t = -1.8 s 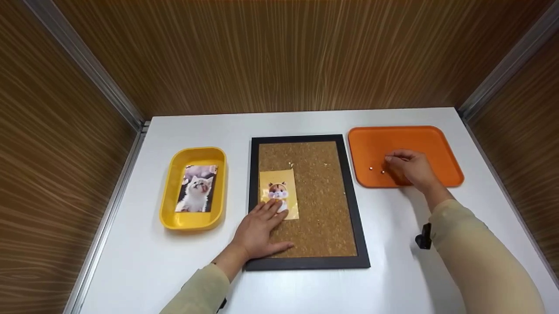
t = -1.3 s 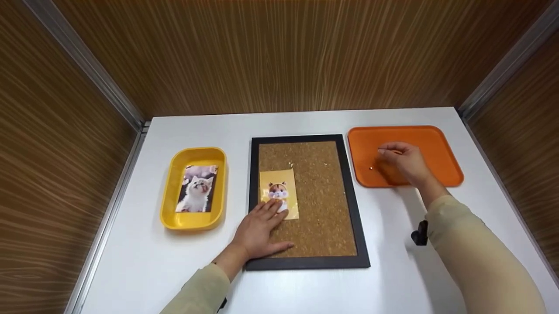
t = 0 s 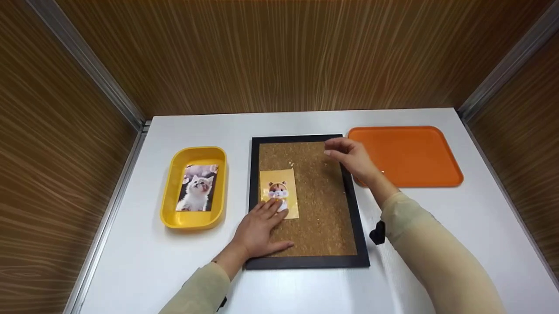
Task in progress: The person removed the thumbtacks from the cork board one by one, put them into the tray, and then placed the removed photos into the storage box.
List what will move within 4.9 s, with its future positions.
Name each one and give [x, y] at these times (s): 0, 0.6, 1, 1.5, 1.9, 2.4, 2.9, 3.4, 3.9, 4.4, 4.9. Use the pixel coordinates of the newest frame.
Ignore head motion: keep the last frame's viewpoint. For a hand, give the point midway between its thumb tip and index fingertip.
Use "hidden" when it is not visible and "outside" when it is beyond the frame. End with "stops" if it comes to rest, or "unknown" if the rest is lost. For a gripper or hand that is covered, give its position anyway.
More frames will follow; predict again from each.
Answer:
right hand: [330, 146] [312, 153] [305, 160] [302, 165] [299, 168] [299, 168] [298, 166] [299, 165] [298, 170] [297, 177] [298, 183]

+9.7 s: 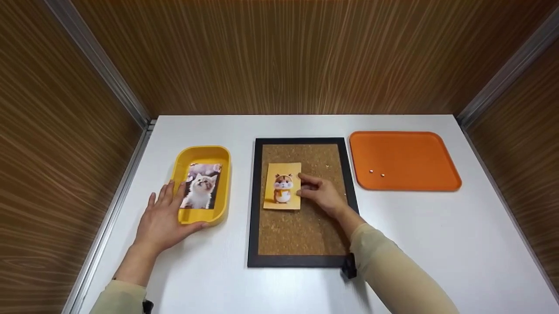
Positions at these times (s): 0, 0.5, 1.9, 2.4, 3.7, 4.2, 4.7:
yellow hamster photo: [283, 186] [284, 184] [255, 159] [238, 155] [207, 170] [203, 177] [202, 181]
left hand: [200, 201] [192, 204] [187, 205] stops
right hand: [302, 180] [303, 179] [277, 153] [261, 149] [229, 165] [225, 171] [222, 176]

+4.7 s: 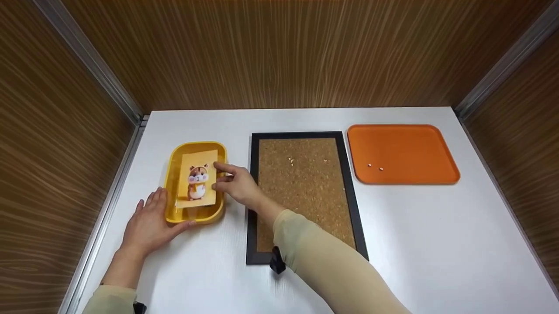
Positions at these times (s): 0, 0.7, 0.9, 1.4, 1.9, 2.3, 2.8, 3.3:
right hand: [218, 172] [215, 176] [215, 175] [209, 177] [208, 180] [206, 181] [208, 180] [218, 173]

